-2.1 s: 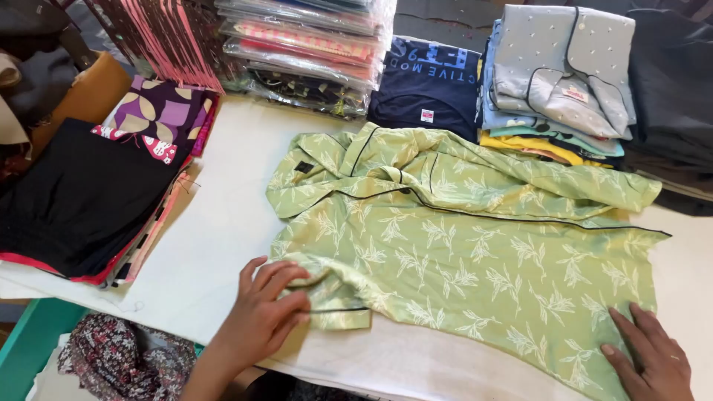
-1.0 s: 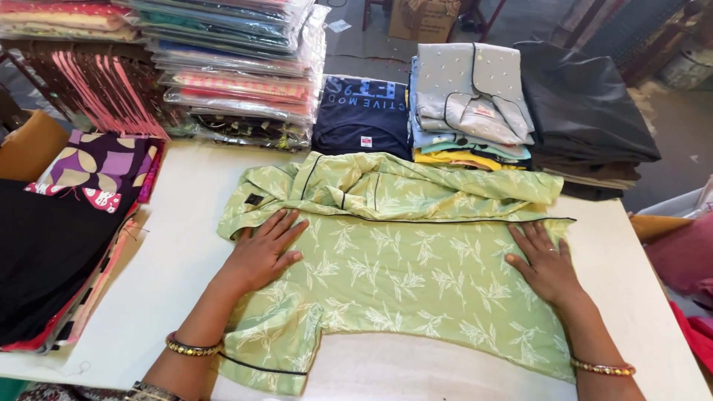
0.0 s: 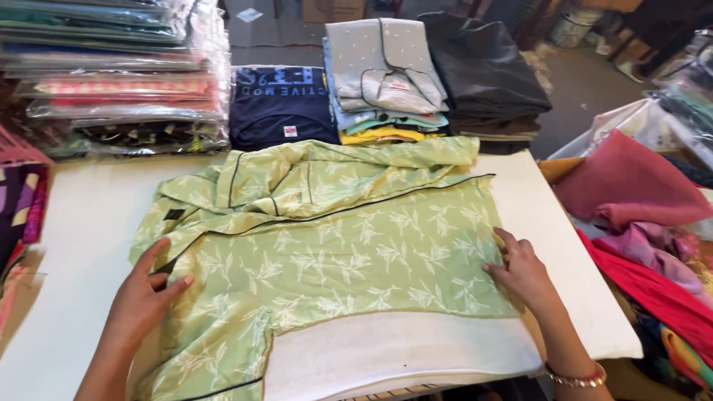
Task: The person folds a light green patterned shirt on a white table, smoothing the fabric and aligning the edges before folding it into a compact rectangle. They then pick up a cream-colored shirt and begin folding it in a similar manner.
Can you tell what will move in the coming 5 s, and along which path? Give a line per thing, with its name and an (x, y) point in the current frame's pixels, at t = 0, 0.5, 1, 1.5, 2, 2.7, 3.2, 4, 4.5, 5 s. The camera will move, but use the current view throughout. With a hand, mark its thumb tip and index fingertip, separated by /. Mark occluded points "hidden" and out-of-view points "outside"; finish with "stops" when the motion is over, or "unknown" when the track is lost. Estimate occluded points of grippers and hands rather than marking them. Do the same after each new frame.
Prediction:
light green patterned shirt: (323, 239) (322, 239) (310, 241) (313, 240) (314, 235) (320, 193) (340, 327) (324, 225) (325, 221) (315, 224)
left hand: (192, 281)/(163, 240) (192, 283)/(186, 238) (187, 274)/(186, 243) (188, 273)/(186, 251) (168, 262)/(169, 251) (98, 200)/(83, 207) outside (219, 192)/(206, 151) (218, 203)/(211, 167) (188, 259)/(167, 230)
right hand: (484, 267)/(497, 229) (485, 260)/(487, 221) (478, 260)/(475, 222) (499, 257)/(479, 224) (491, 234)/(483, 223) (548, 171)/(554, 173) outside (466, 159)/(469, 152) (466, 162)/(475, 136) (466, 236)/(464, 208)

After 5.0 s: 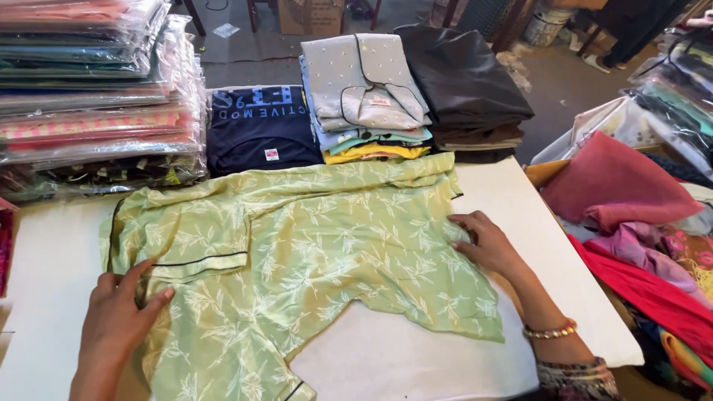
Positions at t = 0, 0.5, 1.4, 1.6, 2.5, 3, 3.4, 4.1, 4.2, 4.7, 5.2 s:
light green patterned shirt: (301, 245) (303, 243) (299, 247) (306, 250) (305, 259) (302, 222) (290, 221) (292, 215) (289, 218) (290, 216) (283, 218)
left hand: (170, 290)/(147, 261) (166, 286)/(142, 266) outside/(163, 365) outside/(143, 374) outside (155, 227)/(132, 196) (216, 312)/(240, 251) (164, 277)/(199, 235) (162, 278)/(195, 235) (151, 278)/(184, 231) (149, 276)/(182, 230)
right hand: (454, 247)/(451, 219) (462, 230)/(461, 210) (498, 303)/(500, 298) (536, 301)/(540, 299) (537, 287)/(536, 284) (465, 191)/(474, 173) (437, 243)/(421, 212) (424, 225)/(409, 210) (436, 218)/(428, 203) (385, 231)/(368, 210) (321, 293)/(309, 245)

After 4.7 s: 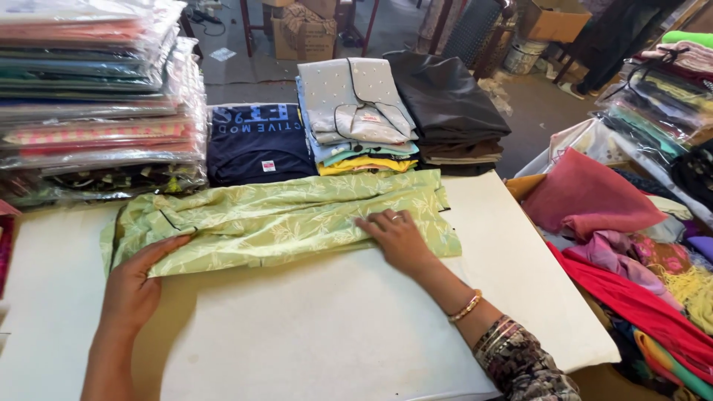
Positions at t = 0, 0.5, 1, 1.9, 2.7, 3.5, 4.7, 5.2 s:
light green patterned shirt: (283, 223) (276, 225) (283, 222) (288, 245) (292, 269) (298, 270) (332, 269) (344, 266)
left hand: (148, 282)/(181, 236) (145, 280)/(180, 236) (153, 280)/(181, 238) (197, 278)/(194, 251) (208, 318)/(221, 291) (242, 328)/(237, 289) (136, 306)/(109, 304) (144, 307)/(115, 301)
right hand: (373, 238)/(356, 218) (312, 297)/(302, 249) (388, 210)/(374, 203) (442, 225)/(430, 208) (435, 272)/(425, 258) (483, 248)/(487, 246) (489, 230)/(498, 233) (502, 237)/(510, 237)

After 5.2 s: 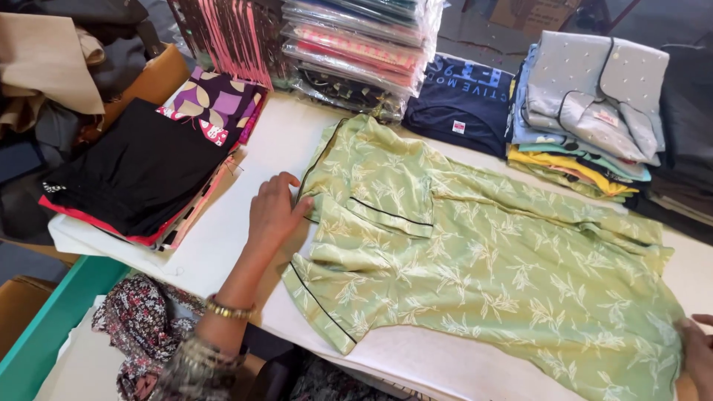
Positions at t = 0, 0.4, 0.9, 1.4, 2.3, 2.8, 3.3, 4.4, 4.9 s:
light green patterned shirt: (474, 254) (477, 255) (446, 235) (445, 241) (444, 240) (448, 235) (441, 249) (454, 219) (454, 220)
left hand: (311, 204)/(295, 189) (313, 301)/(326, 253) (299, 334)/(316, 287) (307, 296)/(323, 269) (384, 210)/(393, 182) (316, 249)/(325, 238) (268, 268)/(273, 264) (351, 197)/(361, 159) (358, 207)/(363, 163)
right hand: (681, 322)/(694, 327) (654, 359)/(681, 335) (650, 376)/(669, 337) (656, 323)/(669, 302) (657, 270)/(670, 271) outside/(642, 391) outside (684, 290)/(694, 277) (665, 292)/outside

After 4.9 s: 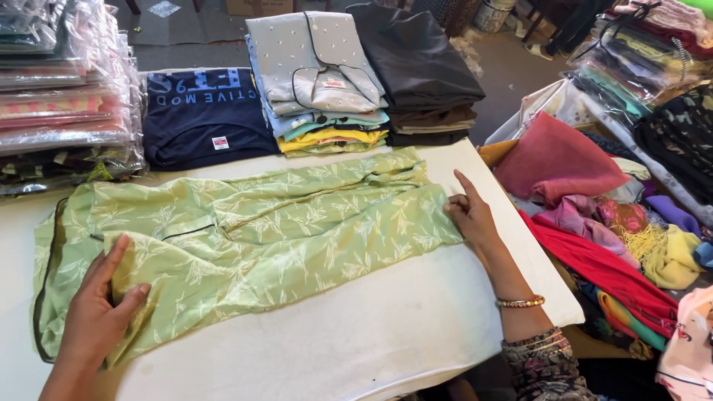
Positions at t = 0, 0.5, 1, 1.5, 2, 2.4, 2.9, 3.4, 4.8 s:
light green patterned shirt: (265, 239) (266, 235) (283, 237) (281, 249) (275, 279) (272, 283) (284, 286) (271, 260) (271, 261)
left hand: (147, 285)/(125, 234) (120, 305)/(111, 260) (118, 354)/(139, 313) (74, 381)/(120, 343) (151, 395)/(151, 356) (229, 384)/(236, 320) (278, 270)/(271, 234) (208, 207)/(208, 214) (264, 207)/(244, 183)
right hand: (447, 206)/(461, 169) (456, 230)/(453, 207) (458, 250)/(441, 237) (470, 261)/(461, 247) (458, 318)/(448, 271) (436, 244)/(434, 211) (425, 169)/(426, 167) (420, 137)/(421, 141) (423, 179)/(435, 182)

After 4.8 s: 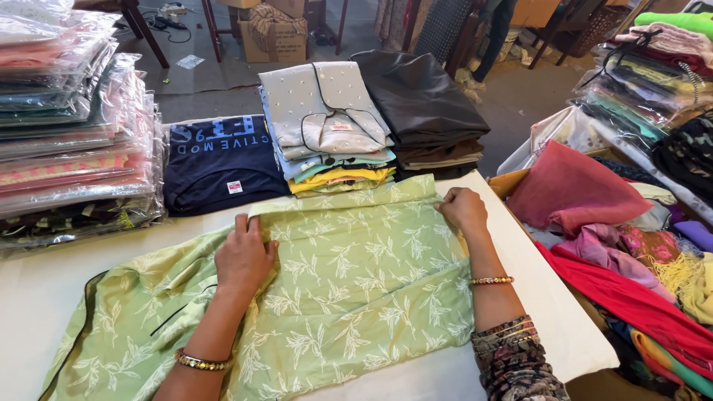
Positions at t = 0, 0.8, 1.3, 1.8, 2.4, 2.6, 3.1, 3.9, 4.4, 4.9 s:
light green patterned shirt: (284, 295) (287, 299) (294, 297) (295, 296) (311, 287) (300, 298) (294, 299) (301, 299) (301, 298) (302, 293)
left hand: (276, 243)/(257, 220) (241, 242)/(238, 234) (173, 251)/(174, 266) (194, 246)/(192, 235) (184, 318)/(165, 307) (187, 312)/(173, 311) (174, 323)/(183, 297) (173, 371)/(174, 326) (158, 392)/(156, 368) outside/(155, 393)
right hand: (433, 208)/(445, 210) (393, 224)/(387, 216) (399, 214)/(399, 196) (399, 213)/(399, 196) (350, 229)/(345, 218) (264, 291)/(260, 281) (235, 283)/(218, 264) (247, 344)/(226, 344) (287, 331)/(277, 337) (287, 346)/(280, 351)

